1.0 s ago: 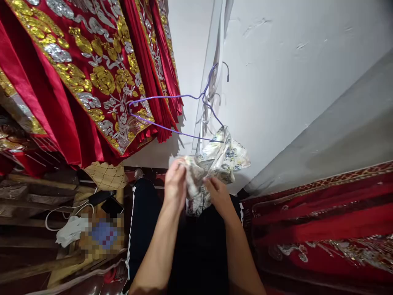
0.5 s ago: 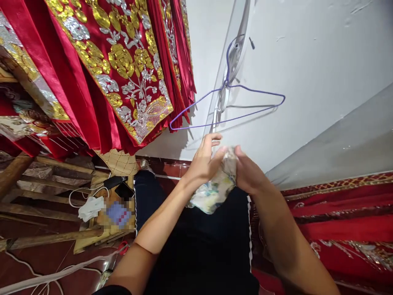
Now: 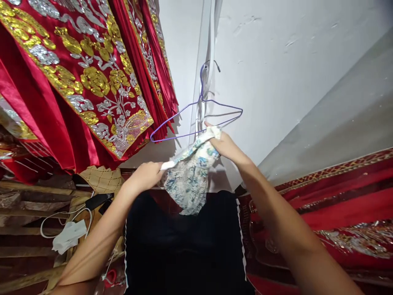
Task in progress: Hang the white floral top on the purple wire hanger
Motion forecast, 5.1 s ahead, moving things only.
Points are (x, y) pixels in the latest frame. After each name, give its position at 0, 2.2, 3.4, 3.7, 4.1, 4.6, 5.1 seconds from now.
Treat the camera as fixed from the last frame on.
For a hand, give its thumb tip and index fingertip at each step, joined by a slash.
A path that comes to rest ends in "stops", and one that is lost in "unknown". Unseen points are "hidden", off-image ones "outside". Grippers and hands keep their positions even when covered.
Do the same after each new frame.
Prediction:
white floral top: (190, 174) (196, 163) (173, 220) (195, 157) (194, 161) (191, 164) (190, 164)
purple wire hanger: (200, 113) (201, 107) (195, 157) (229, 102) (211, 113) (205, 116) (205, 116)
left hand: (166, 170)/(166, 171) (177, 133)/(175, 121) (222, 144)/(225, 124) unknown
right hand: (209, 136)/(204, 127) (236, 141)/(227, 139) unknown

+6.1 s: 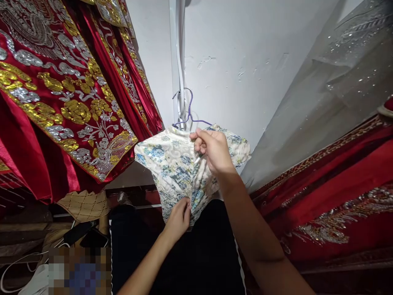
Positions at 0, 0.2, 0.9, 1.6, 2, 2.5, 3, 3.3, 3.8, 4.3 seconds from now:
white floral top: (184, 170) (186, 172) (182, 167) (183, 211) (188, 186) (182, 190) (184, 187) (182, 187) (190, 182) (187, 175)
purple wire hanger: (190, 125) (190, 125) (190, 125) (190, 125) (190, 125) (190, 125) (190, 125) (195, 136) (188, 133) (184, 129)
left hand: (192, 206)/(194, 209) (188, 171)/(188, 164) unknown
right hand: (193, 128)/(190, 139) (192, 134)/(188, 145) (193, 189)/(191, 200) (189, 184)/(172, 189) (192, 155)/(188, 142) (208, 157)/(209, 161) (213, 167)/(211, 166) (210, 170)/(206, 168) (235, 151)/(237, 145) unknown

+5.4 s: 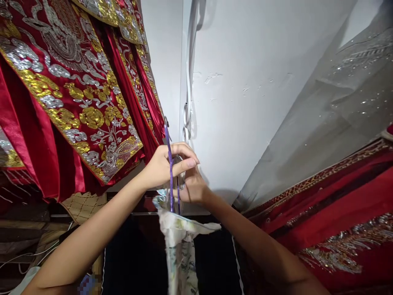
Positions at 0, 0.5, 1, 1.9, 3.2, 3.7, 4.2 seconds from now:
white floral top: (179, 242) (130, 207) (187, 186) (176, 176) (176, 177) (187, 189) (187, 209)
purple wire hanger: (171, 176) (158, 146) (185, 145) (178, 143) stops
left hand: (194, 161)/(195, 164) (158, 141)/(166, 137) unknown

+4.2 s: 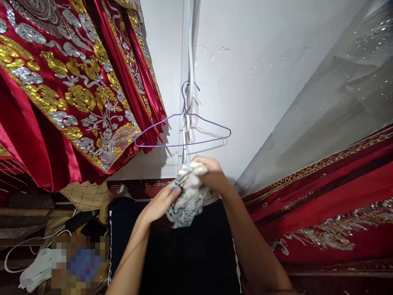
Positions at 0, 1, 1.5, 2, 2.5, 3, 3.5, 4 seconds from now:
white floral top: (189, 195) (183, 177) (195, 168) (193, 171) (143, 218) (183, 165) (178, 169) (176, 166)
purple wire hanger: (184, 127) (190, 129) (186, 119) (168, 125) (164, 152) (197, 116) (191, 125) (191, 125)
left hand: (181, 186)/(184, 188) (155, 137)/(161, 129) (153, 123)/(151, 121) (167, 127)/(164, 126) (169, 110)/(178, 142) (150, 156)/(156, 154) (167, 184)/(163, 176) (175, 191)/(175, 183)
right hand: (190, 173)/(188, 169) (207, 150)/(205, 136) (234, 123)/(227, 139) (177, 145)/(174, 146) (186, 168)/(188, 137) (215, 137)/(219, 110) (201, 174)/(196, 177) (187, 189)/(185, 197)

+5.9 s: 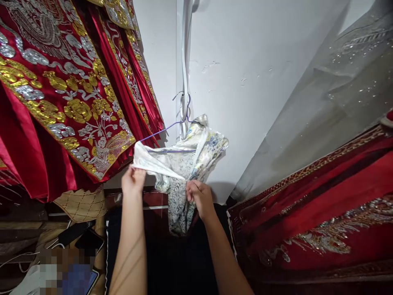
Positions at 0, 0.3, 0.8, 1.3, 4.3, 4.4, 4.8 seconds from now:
white floral top: (184, 168) (192, 180) (195, 230) (183, 190) (230, 183) (219, 189) (155, 222)
purple wire hanger: (181, 133) (181, 133) (181, 133) (181, 133) (201, 126) (175, 149) (142, 155)
left hand: (133, 164)/(133, 166) (166, 185)/(167, 186) (199, 200)/(207, 199) (167, 201)/(161, 209) (159, 140)/(155, 123) (178, 139)/(175, 134) (149, 112)/(146, 151)
right hand: (189, 182)/(188, 193) (193, 202)/(197, 215) (198, 189)/(187, 199) (191, 152)/(187, 146) unknown

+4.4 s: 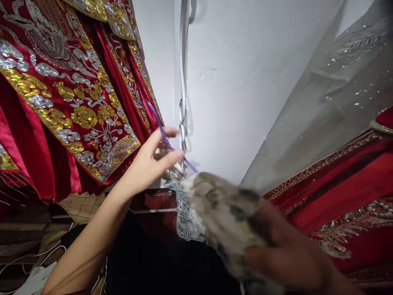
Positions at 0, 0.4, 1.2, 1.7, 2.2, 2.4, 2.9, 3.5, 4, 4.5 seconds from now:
white floral top: (213, 190) (151, 221) (176, 168) (181, 177) (168, 177) (173, 174) (177, 172) (178, 174) (174, 177) (177, 171)
purple wire hanger: (173, 152) (141, 158) (182, 121) (180, 137) stops
left hand: (175, 143)/(172, 138) (146, 118)/(144, 154) (112, 141)/(130, 139) (168, 180)/(166, 178) (157, 197)/(146, 193) (172, 205)/(152, 195) (180, 208)/(181, 207) (181, 212)/(182, 206) (178, 204)/(181, 206) (180, 209)/(181, 214)

